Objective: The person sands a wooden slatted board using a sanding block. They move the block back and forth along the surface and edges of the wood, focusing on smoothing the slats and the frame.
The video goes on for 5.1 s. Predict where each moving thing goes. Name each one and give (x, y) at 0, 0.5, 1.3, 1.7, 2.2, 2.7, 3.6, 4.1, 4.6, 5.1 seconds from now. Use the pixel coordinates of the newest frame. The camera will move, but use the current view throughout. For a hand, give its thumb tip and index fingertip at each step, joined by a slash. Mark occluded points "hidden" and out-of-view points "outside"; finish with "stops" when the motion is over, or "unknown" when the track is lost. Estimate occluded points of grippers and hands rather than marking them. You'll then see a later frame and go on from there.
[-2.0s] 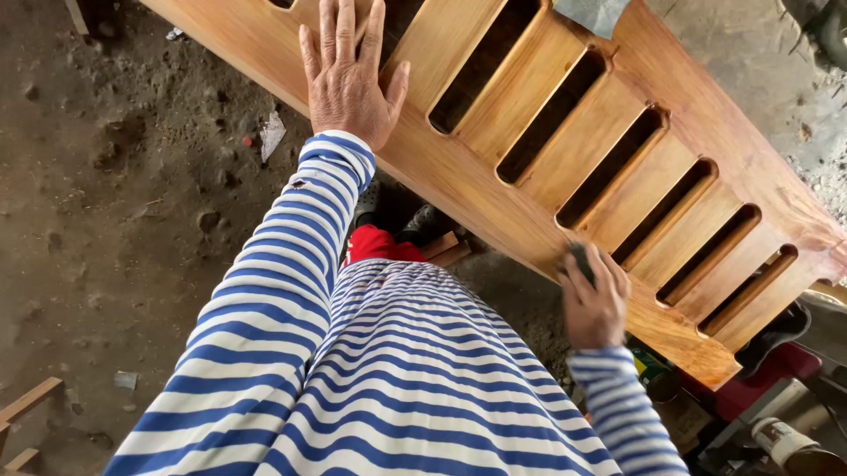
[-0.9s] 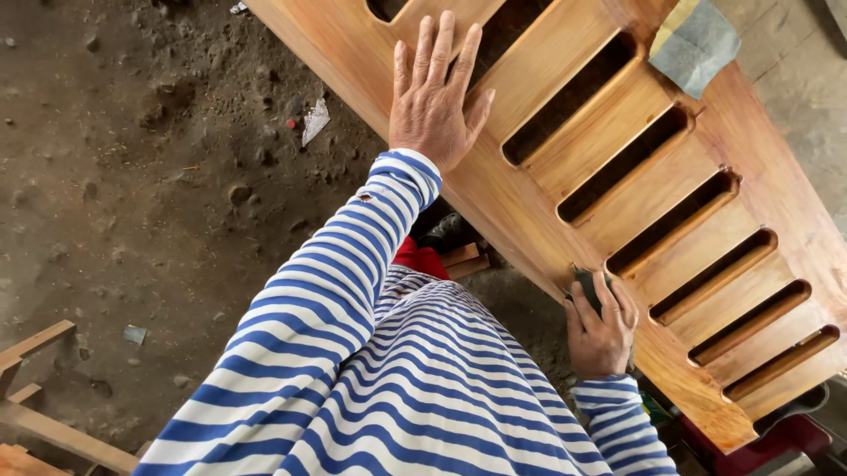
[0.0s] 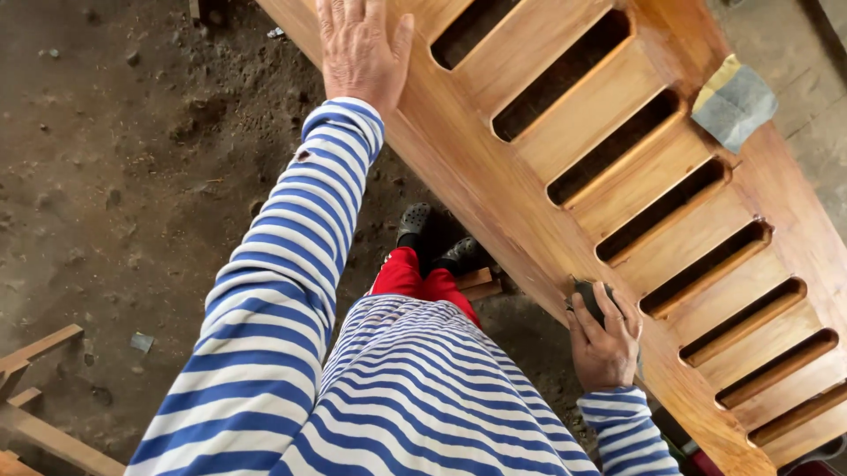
dark gray folded sandpaper: (592, 301) (488, 140) (443, 89) (523, 221) (535, 153) (537, 157) (609, 71) (551, 137) (568, 104) (628, 49)
right hand: (572, 307)/(576, 291) (467, 163)/(468, 143) (424, 110)/(421, 87) (494, 232)/(500, 211) (518, 163)/(539, 137) (525, 163)/(537, 141) (589, 81)/(606, 62) (525, 149)/(533, 136) (549, 114)/(577, 93) (596, 63)/(607, 54)

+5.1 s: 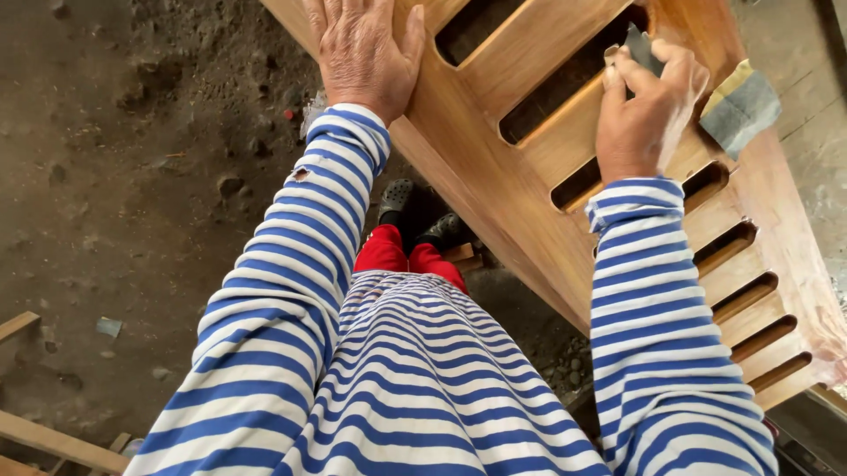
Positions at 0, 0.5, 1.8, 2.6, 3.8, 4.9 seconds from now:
dark gray folded sandpaper: (643, 54) (575, 109) (566, 223) (593, 272) (502, 136) (504, 121)
left hand: (419, 6)/outside (419, 10)/outside (573, 286)/(558, 203) (588, 317)/(602, 268) (491, 176)/(515, 126) (491, 158)/(508, 125)
right hand: (609, 67)/(621, 58) (552, 119)/(554, 115) (560, 198)/(616, 176) (586, 264)/(590, 263) (504, 253)/(497, 241) (580, 214)/(616, 197)

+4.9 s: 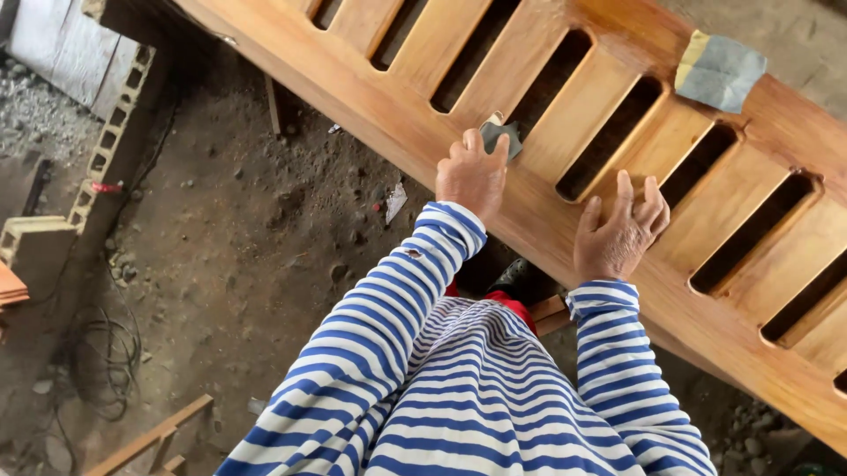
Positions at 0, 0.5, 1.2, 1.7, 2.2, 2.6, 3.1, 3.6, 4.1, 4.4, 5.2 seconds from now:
dark gray folded sandpaper: (499, 139) (510, 134) (512, 123) (489, 145) (511, 129) (500, 132) (493, 156) (505, 120) (495, 144) (500, 126) (500, 143)
left hand: (500, 171)/(502, 140) (517, 163)/(514, 134) (518, 153)/(517, 127) (488, 172)/(494, 147) (517, 155)/(515, 127) (487, 156)/(496, 144) (502, 178)/(495, 160) (510, 143)/(496, 129) (487, 160)/(489, 150) (487, 148)/(492, 138) (505, 158)/(500, 156)

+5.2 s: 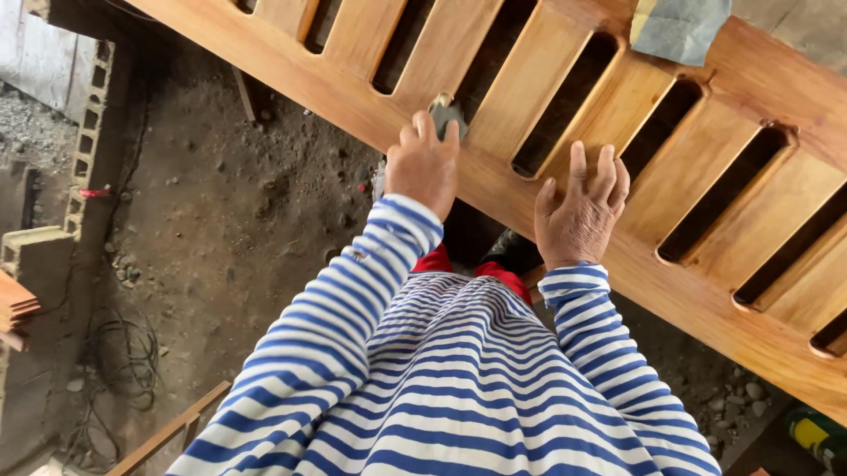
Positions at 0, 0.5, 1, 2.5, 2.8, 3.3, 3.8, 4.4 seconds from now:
dark gray folded sandpaper: (446, 120) (459, 105) (453, 115) (456, 103) (427, 158) (505, 206) (578, 173) (615, 255)
left hand: (454, 137)/(448, 135) (460, 132)/(458, 119) (442, 144)/(450, 132) (431, 127)/(434, 113) (422, 179)/(424, 158) (503, 234)/(514, 198) (567, 208)/(582, 167) (593, 277)/(620, 252)
right hand: (551, 185)/(578, 146) (554, 182)/(579, 147) (553, 184)/(578, 150) (555, 184)/(579, 150) (551, 184)/(574, 152) (703, 269)/(725, 246) (751, 300)/(774, 281) (759, 301)/(776, 278)

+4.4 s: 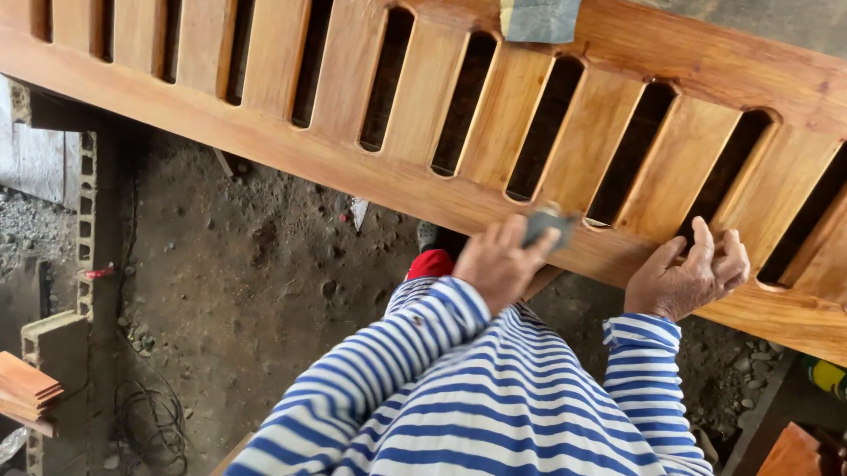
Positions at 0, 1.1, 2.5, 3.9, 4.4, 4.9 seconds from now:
dark gray folded sandpaper: (545, 230) (367, 180) (689, 284) (484, 220) (708, 275) (453, 206)
left hand: (530, 256)/(549, 226) (352, 203)/(385, 185) (666, 299)/(710, 298) (480, 241)/(518, 238) (697, 298)/(735, 299) (450, 230)/(484, 221)
right hand: (686, 246)/(697, 221) (677, 250)/(682, 226) (826, 341)/outside (593, 376)/(608, 371) (508, 402)/(516, 399) (526, 351)/(530, 347)

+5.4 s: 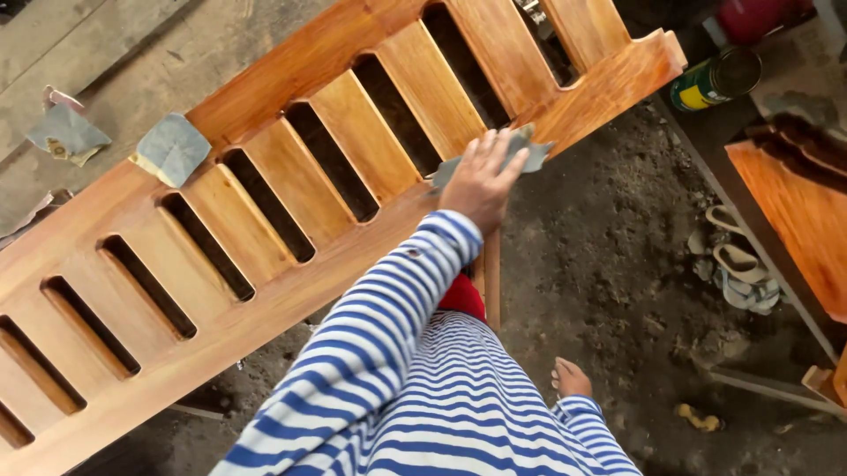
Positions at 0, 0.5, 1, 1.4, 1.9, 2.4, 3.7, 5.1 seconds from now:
dark gray folded sandpaper: (494, 159) (273, 302) (339, 274) (442, 201) (376, 244) (346, 269) (344, 281) (365, 236)
left hand: (496, 184)/(520, 153) (295, 312)/(298, 287) (359, 284)/(367, 261) (461, 230)/(456, 193) (242, 296)/(207, 273) (236, 291)/(200, 269) (238, 291)/(209, 267) (236, 296)/(212, 268)
right hand: (557, 363)/(555, 358) (501, 288)/(504, 280) (503, 291)/(506, 281) (482, 230)/(477, 206) (357, 246)/(355, 215) (337, 293)/(330, 251) (356, 303)/(336, 271) (358, 256)/(360, 231)

